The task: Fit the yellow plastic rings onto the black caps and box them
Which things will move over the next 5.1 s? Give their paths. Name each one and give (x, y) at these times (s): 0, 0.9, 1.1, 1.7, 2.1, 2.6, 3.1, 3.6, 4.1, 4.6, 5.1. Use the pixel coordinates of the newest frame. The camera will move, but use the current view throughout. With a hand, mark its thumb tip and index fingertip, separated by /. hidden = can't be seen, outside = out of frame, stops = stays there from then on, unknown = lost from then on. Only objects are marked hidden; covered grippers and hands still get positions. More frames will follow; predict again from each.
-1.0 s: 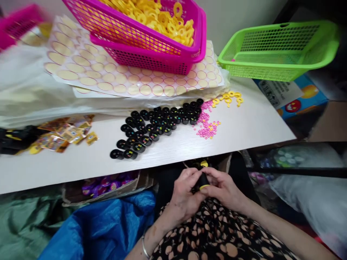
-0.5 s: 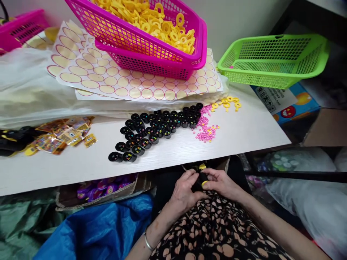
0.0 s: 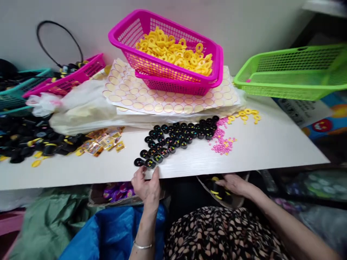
black cap: (150, 164) (215, 162) (218, 158) (218, 157) (218, 157) (218, 158) (218, 157) (217, 156) (218, 155) (219, 157) (217, 159)
yellow plastic ring with tab: hidden hidden hidden hidden hidden hidden hidden hidden (249, 119) (249, 117) (221, 157)
left hand: (154, 167)/(144, 166) (215, 165)/(215, 159) (218, 162)/(218, 154) (224, 161)/(219, 153) (224, 161)/(219, 154) (220, 162)/(219, 156) (222, 161)/(219, 155) (221, 159)/(217, 154) (222, 159)/(218, 154) (223, 160)/(219, 155) (221, 162)/(219, 156)
right hand: (217, 181)/(217, 179) (231, 154)/(228, 156) (233, 154)/(230, 157) (235, 151)/(233, 154) (234, 153)/(230, 155) (224, 157)/(220, 159) (233, 146)/(229, 146) (254, 115)/(257, 116) (255, 121)/(254, 120) (248, 120)/(250, 116) (221, 161)/(215, 157)

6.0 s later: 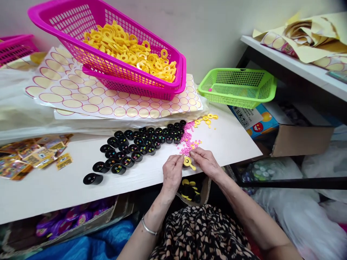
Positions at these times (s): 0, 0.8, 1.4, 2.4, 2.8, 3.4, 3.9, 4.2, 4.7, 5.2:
black cap: (186, 163) (186, 166) (187, 164) (185, 166) (194, 179) (199, 191) (194, 186) hidden hidden hidden
yellow plastic ring with tab: (188, 162) (187, 164) (188, 161) (187, 163) (196, 179) (201, 194) (193, 185) hidden hidden hidden
black cap: (151, 149) (151, 149) (151, 149) (151, 149) (151, 149) (151, 149) (151, 149) (151, 149) (176, 158) (179, 157)
left hand: (184, 156)/(187, 157) (184, 157)/(187, 160) (187, 155)/(188, 162) (193, 169)/(190, 163) (199, 182)/(200, 176) (197, 191)/(204, 187) (156, 152)/(148, 150) (155, 149)/(148, 148) (179, 160)/(177, 155) (183, 159)/(180, 153)
right hand: (191, 154)/(188, 158) (186, 156)/(186, 161) (185, 165)/(185, 160) (195, 171)/(193, 169) (196, 191)/(187, 172) (198, 203)/(192, 184) (196, 190)/(194, 185) (210, 142)/(207, 142) (203, 138)/(200, 140) (199, 140)/(199, 141)

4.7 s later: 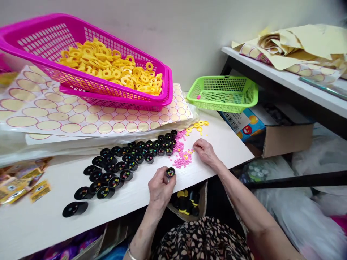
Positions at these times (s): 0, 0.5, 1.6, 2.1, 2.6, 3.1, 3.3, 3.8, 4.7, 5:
black cap: (170, 173) (173, 171) (174, 171) (175, 172) (172, 174) (176, 174) (175, 176) (176, 176) (177, 173) (179, 173)
left hand: (173, 175)/(170, 170) (177, 173)/(174, 167) (178, 174)/(175, 167) (180, 176)/(178, 169) (178, 174)/(179, 168) (180, 176)/(179, 167) (181, 178)/(180, 172) (182, 178)/(178, 171) (185, 177)/(178, 165) (185, 178)/(181, 169)
right hand: (196, 147)/(194, 149) (193, 150)/(192, 151) (206, 162)/(203, 162) (180, 172)/(177, 174) (176, 172)/(174, 173) (179, 172)/(176, 175) (178, 175)/(178, 174) (195, 176)/(196, 176) (200, 132)/(200, 130) (206, 139)/(201, 139)

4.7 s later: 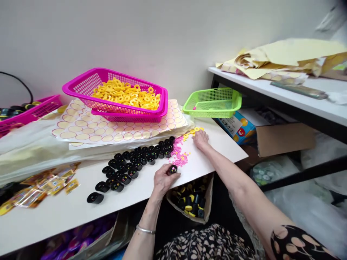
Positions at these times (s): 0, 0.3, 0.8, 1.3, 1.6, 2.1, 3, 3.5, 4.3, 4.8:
yellow plastic ring with tab: hidden (195, 139) (196, 140) (195, 156) (182, 163) (174, 170) (178, 169) (177, 171) (177, 169) (175, 171)
left hand: (179, 174)/(174, 165) (180, 175)/(176, 168) (179, 175)/(176, 168) (180, 175)/(178, 169) (181, 175)/(178, 170) (177, 176)/(178, 170) (175, 166)/(178, 169) (175, 165)/(176, 169) (175, 168)/(177, 168) (174, 169)/(177, 168)
right hand: (194, 137)/(194, 135) (199, 142)/(196, 143) (195, 140)/(198, 139) (195, 158)/(196, 157) (181, 167)/(180, 162) (175, 174)/(174, 171) (174, 167)/(178, 169) (174, 167)/(178, 170) (179, 165)/(178, 170) (176, 174)/(173, 167)

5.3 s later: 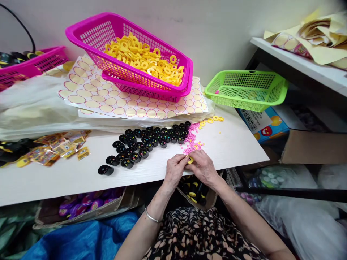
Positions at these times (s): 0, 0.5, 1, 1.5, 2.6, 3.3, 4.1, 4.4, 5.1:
black cap: (189, 162) (189, 161) (188, 163) (188, 165) (188, 163) (184, 161) (195, 176) stops
yellow plastic ring with tab: (190, 160) (190, 159) (189, 162) (189, 164) (189, 162) (187, 159) (197, 174) stops
left hand: (189, 159)/(191, 159) (189, 158)/(192, 158) (186, 157)/(188, 159) (188, 157)/(189, 158) (188, 155)/(187, 159) (187, 168)/(188, 155) (197, 178)/(200, 171) (199, 181)/(199, 173) (200, 181)/(199, 170)
right hand: (187, 165)/(187, 159) (189, 162)/(186, 158) (190, 155)/(190, 160) (188, 155)/(187, 160) (187, 155)/(187, 160) (192, 169)/(193, 164) (191, 182)/(190, 169) (191, 184)/(189, 171) (193, 187)/(188, 172)

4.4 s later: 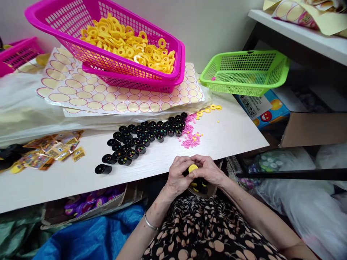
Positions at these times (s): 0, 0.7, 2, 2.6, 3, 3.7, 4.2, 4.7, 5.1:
black cap: (191, 170) (192, 169) (201, 174) (219, 187) (234, 204) (232, 195) (201, 176) hidden hidden
yellow plastic ring with tab: (193, 169) (193, 167) (205, 175) (221, 197) (236, 214) (235, 203) hidden hidden hidden
black cap: (160, 137) (160, 137) (160, 137) (160, 137) (160, 137) (160, 137) (160, 137) (158, 136) (172, 149)
left hand: (197, 172)/(197, 164) (199, 172)/(197, 162) (203, 177)/(207, 169) (221, 199)/(220, 178) (243, 224)/(235, 194) (236, 206)/(231, 193) (183, 156)/(180, 151) (163, 138)/(160, 139) (177, 152)/(173, 147)
right hand: (190, 176)/(187, 163) (192, 179)/(186, 164) (207, 182)/(202, 170) (222, 210)/(219, 179) (233, 220)/(231, 196) (234, 209)/(227, 187) (207, 181)/(199, 174) (207, 154)/(204, 155) (201, 141)/(198, 143)

